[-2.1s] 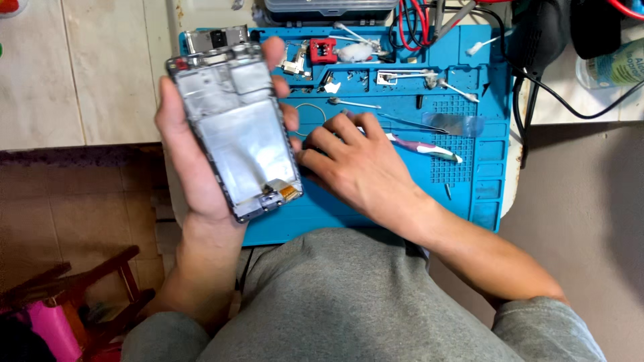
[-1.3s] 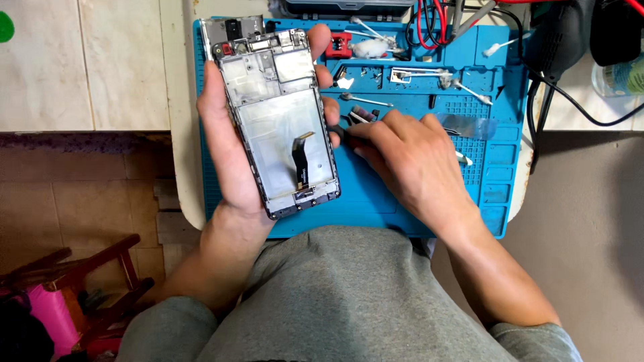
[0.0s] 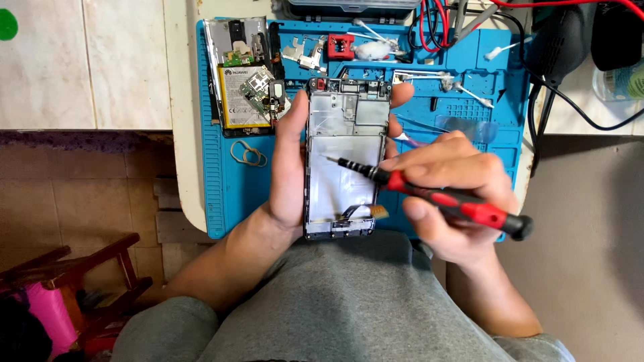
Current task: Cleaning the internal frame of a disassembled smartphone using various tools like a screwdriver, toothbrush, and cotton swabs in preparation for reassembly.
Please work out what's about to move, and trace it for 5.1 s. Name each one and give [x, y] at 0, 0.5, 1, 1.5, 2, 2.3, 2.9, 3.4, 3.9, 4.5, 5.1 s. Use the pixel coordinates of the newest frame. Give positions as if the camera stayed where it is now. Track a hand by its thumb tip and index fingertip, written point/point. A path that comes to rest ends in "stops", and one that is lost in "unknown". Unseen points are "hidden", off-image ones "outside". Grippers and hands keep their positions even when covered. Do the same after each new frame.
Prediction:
smartphone internal frame with flex cable: [345, 158] [345, 158] [292, 134] [299, 139] [326, 150] [344, 159] [357, 165] [360, 168] [351, 164] stops
red and black screwdriver: [433, 195] [480, 185] [366, 165] [390, 200] stops
purple and white toothbrush: [364, 120] [364, 120] [364, 120] [406, 137] [456, 120] [392, 187] [407, 155] [411, 167] [428, 145] [441, 152] [444, 168]
left hand: [300, 90]/[403, 90] [301, 89]/[398, 88] [235, 77]/[341, 55] [244, 81]/[344, 62] [278, 90]/[374, 79] [302, 95]/[392, 94] [324, 103]/[410, 108] [323, 108]/[413, 109] [312, 105]/[401, 107] [309, 104]/[405, 99] [307, 104]/[404, 102]
right hand: [414, 200]/[430, 177] [455, 193]/[460, 170] [354, 177]/[390, 171] [410, 147]/[425, 138] [467, 135]/[460, 128] [411, 180]/[408, 171] [419, 161]/[431, 146] [429, 163]/[432, 149] [427, 163]/[436, 155] [450, 156]/[460, 146] [452, 167]/[462, 159]

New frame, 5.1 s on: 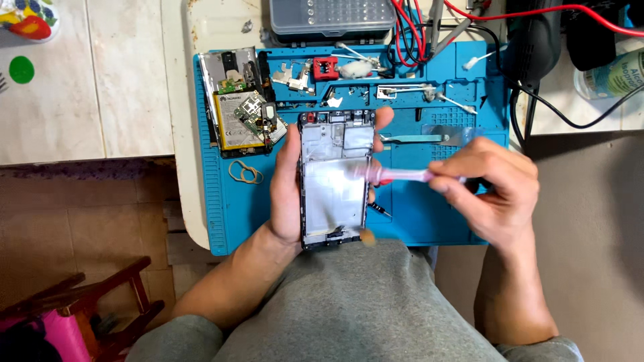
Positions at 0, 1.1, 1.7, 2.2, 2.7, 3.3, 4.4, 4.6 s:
smartphone internal frame with flex cable: [336, 179] [300, 162] [300, 162] [291, 159] [291, 155] [300, 153] [313, 152] [313, 153]
purple and white toothbrush: [421, 175] [409, 161] [379, 176] stops
white cotton swab: [359, 118] [359, 118] [359, 118] [339, 118] [357, 124] [312, 208] [337, 207] [338, 208]
left hand: [290, 124]/[382, 116] [248, 117]/[338, 93] [248, 116]/[338, 93] [239, 114]/[320, 93] [237, 108]/[324, 82] [244, 106]/[323, 79] [259, 103]/[341, 79] [260, 103]/[341, 80]
right hand: [434, 173]/[443, 165] [414, 167]/[426, 160] [402, 137]/[404, 133] [347, 111]/[363, 112] [377, 133]/[374, 127] [327, 213]/[335, 206] [348, 207]/[360, 203] [351, 208]/[365, 202]

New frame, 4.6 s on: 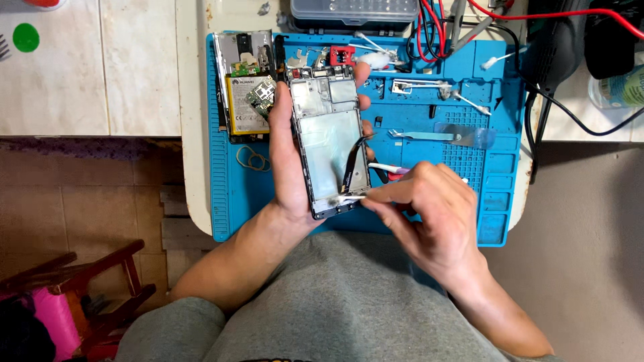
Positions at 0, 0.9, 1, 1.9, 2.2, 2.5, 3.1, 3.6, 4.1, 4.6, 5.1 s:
smartphone internal frame with flex cable: [329, 142] [336, 145] [336, 146] [338, 145] [340, 146] [343, 147] [337, 145] [335, 144] [335, 143] [339, 146] [351, 153]
white cotton swab: [355, 198] [352, 204] [352, 205] [356, 201] [355, 205] [352, 207] [352, 217] [400, 197] [384, 206] [415, 178] [378, 207]
left hand: [279, 87]/[364, 69] [289, 91]/[371, 77] [289, 90]/[374, 78] [293, 90]/[376, 76] [294, 91]/[378, 78] [295, 91]/[380, 76] [292, 91]/[375, 74] [284, 87]/[375, 71] [289, 85]/[381, 71] [290, 86]/[387, 72] [305, 95]/[402, 84]
right hand: [365, 201]/[380, 195] [375, 201]/[372, 200] [368, 210]/[373, 200] [372, 208]/[374, 202] [374, 206]/[372, 206] [371, 212]/[369, 208] [367, 221]/[373, 216] [411, 204]/[415, 203] [399, 204]/[404, 202] [421, 187]/[424, 186] [399, 214]/[393, 205]

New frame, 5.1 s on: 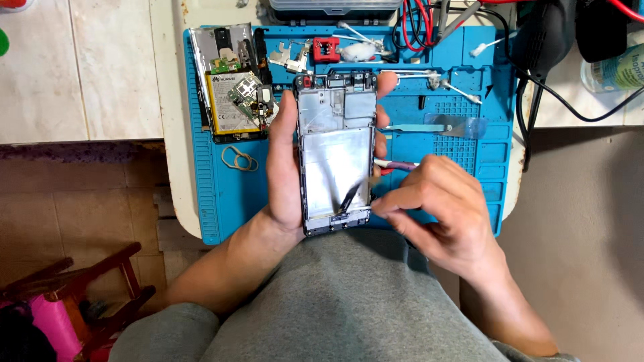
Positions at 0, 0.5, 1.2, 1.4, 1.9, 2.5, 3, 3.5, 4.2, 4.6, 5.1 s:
smartphone internal frame with flex cable: [336, 153] [333, 154] [345, 161] [353, 167] [358, 174] [348, 168] [340, 159] [329, 155] [317, 149] [302, 142] [293, 140]
white cotton swab: [364, 209] [380, 198] [345, 207] [339, 209] [353, 157] [398, 158] [392, 179] [381, 185] [388, 186] [398, 183] [397, 169]
left hand: [284, 94]/[387, 78] [279, 96]/[383, 79] [297, 101]/[397, 92] [308, 106]/[401, 100] [323, 118]/[399, 117] [302, 107]/[396, 102] [295, 110]/[380, 91] [284, 112]/[355, 98] [271, 106]/[345, 78] [249, 94]/[332, 71] [239, 91]/[326, 68]
right hand: [387, 215]/[382, 205] [394, 201]/[388, 196] [374, 216]/[356, 197] [364, 216]/[351, 203] [370, 155]/[375, 157] [413, 160]/[418, 165] [397, 194]/[415, 196] [393, 190]/[407, 197] [395, 197]/[397, 193] [408, 187]/[408, 183] [400, 155]/[412, 160]

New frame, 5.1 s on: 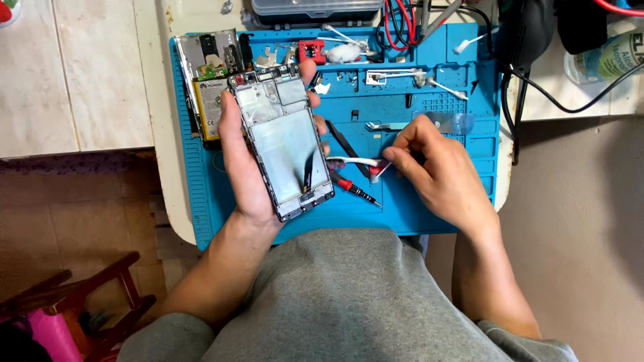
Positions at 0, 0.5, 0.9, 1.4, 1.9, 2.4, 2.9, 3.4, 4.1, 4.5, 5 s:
smartphone internal frame with flex cable: [282, 142] [281, 142] [287, 147] [285, 147] [298, 154] [298, 152] [321, 158] [318, 155] [335, 168] [338, 170] [329, 167]
purple and white toothbrush: [381, 163] [381, 163] [390, 162] [396, 175] [394, 188] [393, 187] [369, 198] [367, 199] [370, 184] [381, 159] [390, 163]
white cotton swab: [385, 167] [371, 106] stops
left hand: [226, 95]/[311, 69] [224, 97]/[308, 72] [234, 98]/[316, 77] [227, 100]/[311, 76] [247, 108]/[329, 86] [246, 107]/[333, 82] [272, 104]/[357, 86] [270, 101]/[356, 86] [296, 111]/[377, 104] [299, 112]/[380, 108] [283, 116]/[366, 103]
right hand: [390, 153]/[403, 157] [442, 132]/[462, 101] [386, 170]/[400, 157] [409, 192]/[410, 174] [407, 197]/[403, 194] [402, 201]/[396, 193] [385, 212]/[380, 202] [385, 205]/[377, 200] [388, 183]/[390, 177] [399, 161]/[400, 157] [400, 165]/[401, 166]

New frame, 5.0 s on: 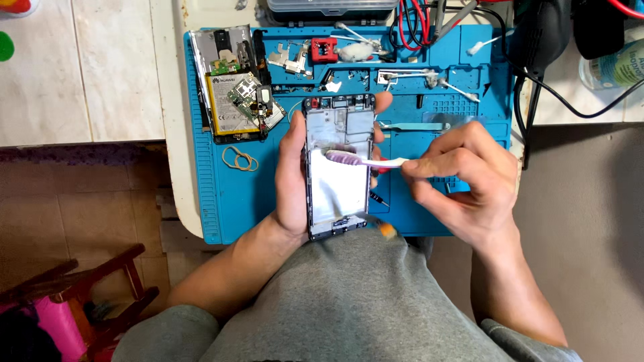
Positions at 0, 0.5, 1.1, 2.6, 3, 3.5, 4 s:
smartphone internal frame with flex cable: [339, 166] [333, 162] [337, 165] [342, 169] [341, 171] [344, 171] [349, 174]
purple and white toothbrush: [402, 163] [441, 141] [444, 143] [449, 146] [439, 157] [450, 153] [429, 145]
left hand: [295, 113]/[378, 103] [285, 109]/[375, 94] [289, 109]/[383, 95] [300, 115]/[390, 106] [298, 119]/[385, 111] [303, 117]/[388, 107] [311, 122]/[395, 119]
right hand: [410, 166]/[411, 167] [438, 149]/[448, 152] [445, 142]/[453, 144] [449, 145]/[458, 149] [444, 149]/[453, 153] [456, 145]/[465, 149] [429, 154]/[436, 155]

